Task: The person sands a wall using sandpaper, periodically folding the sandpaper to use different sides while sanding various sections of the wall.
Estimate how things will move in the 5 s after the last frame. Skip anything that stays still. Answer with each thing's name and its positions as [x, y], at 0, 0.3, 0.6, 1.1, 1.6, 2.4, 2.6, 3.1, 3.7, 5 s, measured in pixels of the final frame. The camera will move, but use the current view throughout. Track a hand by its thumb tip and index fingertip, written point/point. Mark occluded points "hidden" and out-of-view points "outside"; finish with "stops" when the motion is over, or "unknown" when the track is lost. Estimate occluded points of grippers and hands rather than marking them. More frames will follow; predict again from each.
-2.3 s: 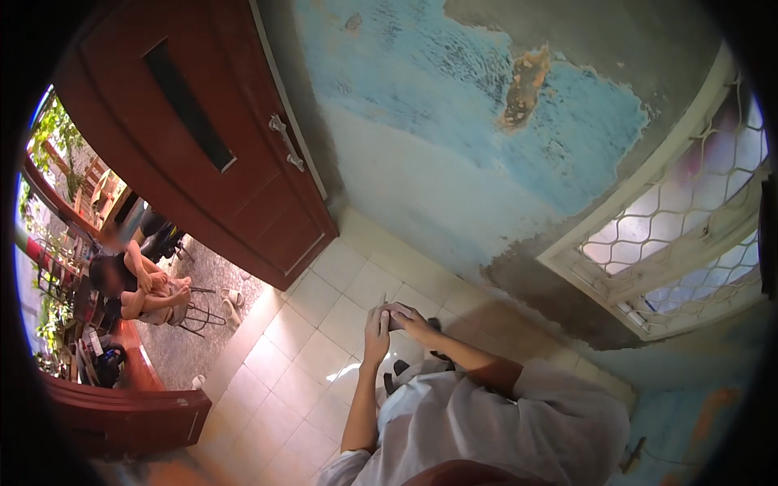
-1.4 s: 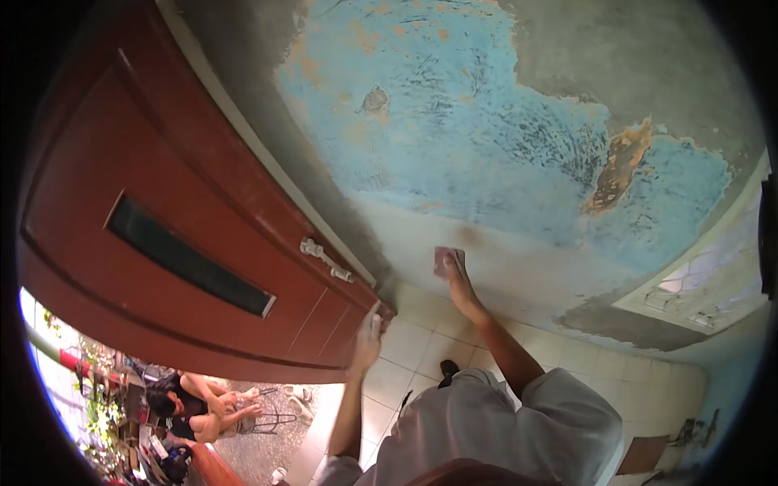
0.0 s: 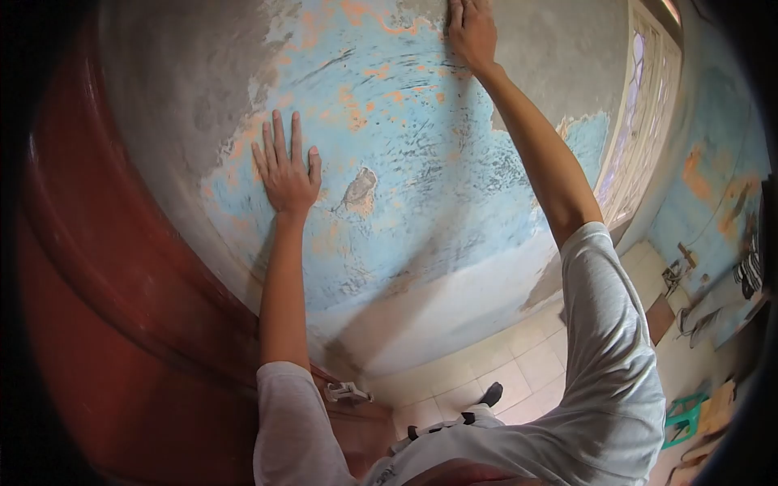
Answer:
folded sandpaper sheet: [467, 4] outside [389, 7] [393, 24] [410, 38] [493, 41] [455, 39] [444, 105] [494, 127] [574, 130]
left hand: [311, 146]/[296, 114] [312, 145]/[297, 113] [311, 148]/[296, 115] [312, 147]/[297, 115] [311, 148]/[296, 117] [311, 148]/[298, 116] [311, 149]/[298, 117] [321, 146]/[303, 117] [449, 171]/[446, 145] [482, 191]/[448, 172]
right hand: [452, 1]/outside [412, 16]/outside [387, 18]/outside [384, 48]/[370, 29] [404, 60]/[391, 34] [453, 60]/[448, 38] [452, 66]/[442, 43] [460, 131]/[439, 112] [507, 150]/[493, 133] [560, 142]/[566, 125]

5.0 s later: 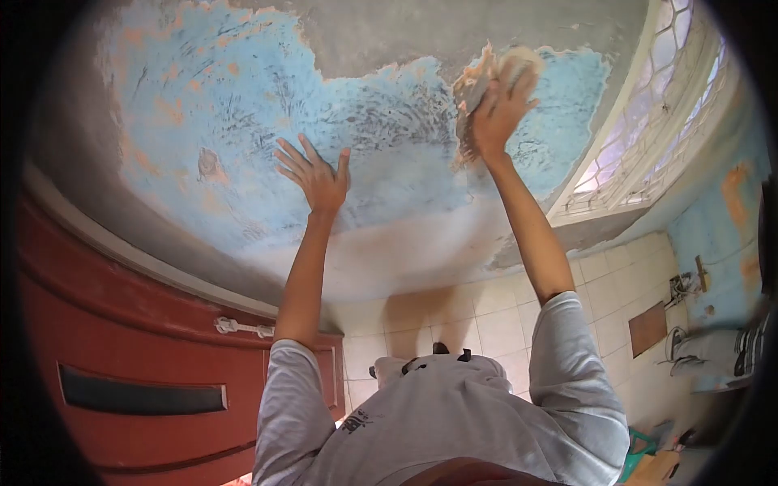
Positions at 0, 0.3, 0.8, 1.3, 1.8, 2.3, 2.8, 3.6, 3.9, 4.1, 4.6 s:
folded sandpaper sheet: [518, 68] [501, 70] [501, 37] [410, 73] [405, 37] outside outside outside [159, 11] outside hidden
right hand: [492, 85]/[500, 59] [497, 88]/[506, 64] [486, 68]/[481, 44] [438, 101]/[409, 80] [430, 78]/[396, 66] outside outside [217, 6]/outside outside unknown

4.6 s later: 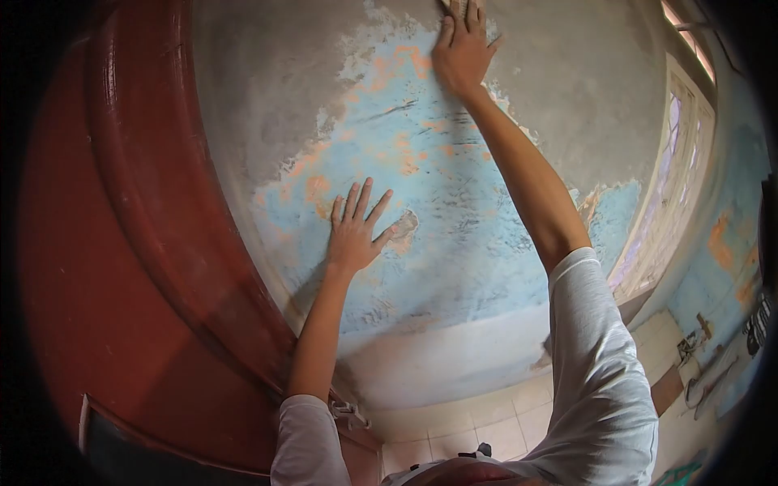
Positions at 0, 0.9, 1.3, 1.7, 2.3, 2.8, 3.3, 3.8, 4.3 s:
folded sandpaper sheet: [463, 7] [467, 33] [472, 105] [474, 240] [439, 405] [486, 413] [539, 394] [578, 365] [551, 320]
right hand: [449, 20]/outside [457, 57]/[455, 35] [486, 138]/[477, 110] [489, 256]/[488, 251] [486, 380]/[461, 378] [512, 383]/[498, 380] [550, 388]/[546, 391] [583, 378]/[579, 380] [595, 320]/[589, 323]

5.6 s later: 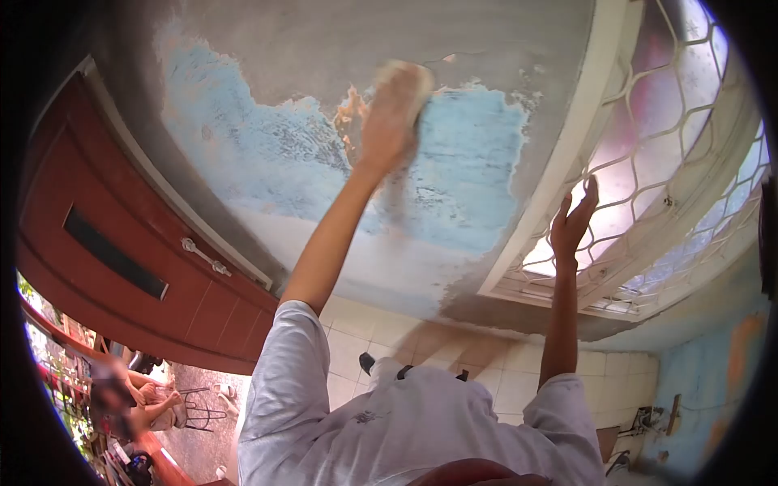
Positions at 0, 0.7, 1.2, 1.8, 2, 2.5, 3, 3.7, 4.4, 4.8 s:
folded sandpaper sheet: [405, 83] [474, 83] [502, 129] [441, 31] [533, 101] [535, 95] [557, 142] [587, 21] outside outside
left hand: [418, 108]/[415, 75] [483, 112]/[493, 76] [479, 147]/[514, 123] [472, 69]/[461, 27] [513, 128]/[539, 99] [531, 132]/[552, 102] [539, 158]/[569, 140] [566, 41]/[604, 28] outside outside
right hand: [571, 193]/[591, 178] [569, 196]/[585, 181] [571, 199]/[585, 181] [569, 200]/[584, 183] [572, 202]/[586, 184] [569, 204]/[584, 184] [569, 207]/[586, 185] [571, 209]/[591, 184] [606, 166]/[627, 141] [607, 114]/[616, 82]

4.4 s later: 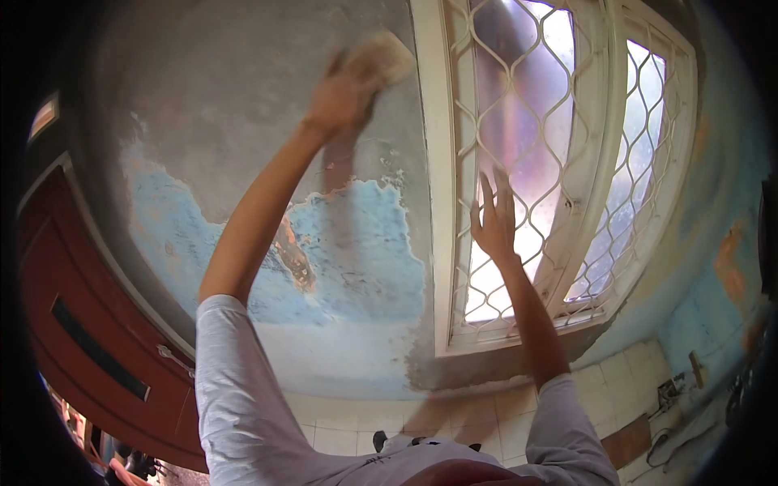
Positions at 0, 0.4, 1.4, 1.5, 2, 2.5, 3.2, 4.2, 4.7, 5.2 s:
folded sandpaper sheet: [384, 58] [382, 41] [256, 210] [295, 257] [298, 398] [249, 410] [253, 350] [180, 192] [209, 183] [199, 174]
left hand: [372, 83]/[386, 61] [373, 64]/[383, 35] [278, 227]/[261, 209] [305, 274]/[291, 255] [284, 391]/[290, 386] [244, 404]/[249, 396] [228, 353]/[240, 351] [180, 243]/[175, 229] stops
right hand: [477, 203]/[485, 175] [468, 161]/[465, 132] [376, 226]/[379, 196] [361, 264]/[361, 236] [307, 396]/[309, 389] [246, 413]/[251, 406] [249, 348]/[256, 346] [186, 198]/[172, 183] [210, 195]/[208, 174] [198, 184]/[200, 164]

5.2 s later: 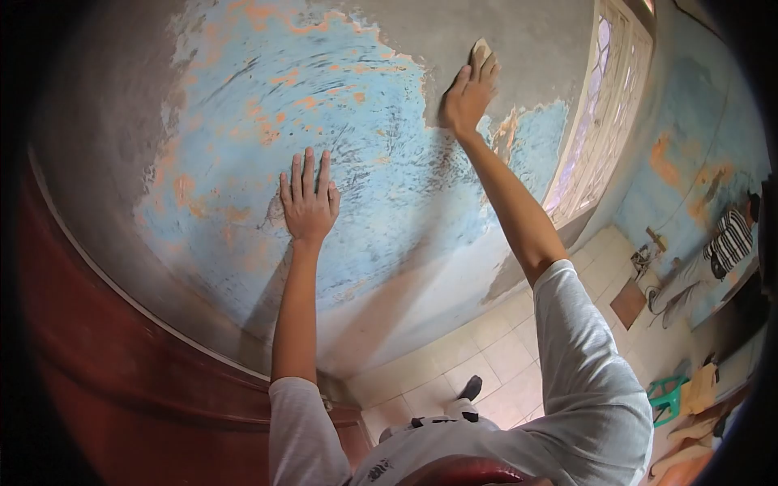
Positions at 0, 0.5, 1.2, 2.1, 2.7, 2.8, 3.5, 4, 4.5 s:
folded sandpaper sheet: [483, 57] [436, 70] [500, 103] [481, 126] [539, 96] [564, 91] [505, 227] [521, 340] [523, 386]
left hand: [329, 181]/[326, 153] [328, 180]/[326, 152] [329, 181]/[327, 154] [413, 168]/[409, 143] [465, 139]/[462, 111] [466, 138]/[462, 111] [498, 230]/[483, 208] [519, 354]/[508, 350] [524, 396]/[511, 391]
right hand: [462, 68]/[479, 47] [430, 92]/[428, 62] [485, 109]/[494, 90] [494, 135]/[487, 118] [522, 121]/[519, 101] [551, 99]/[561, 83] [513, 229]/[501, 218] [530, 337]/[520, 341] [529, 387]/[526, 387]

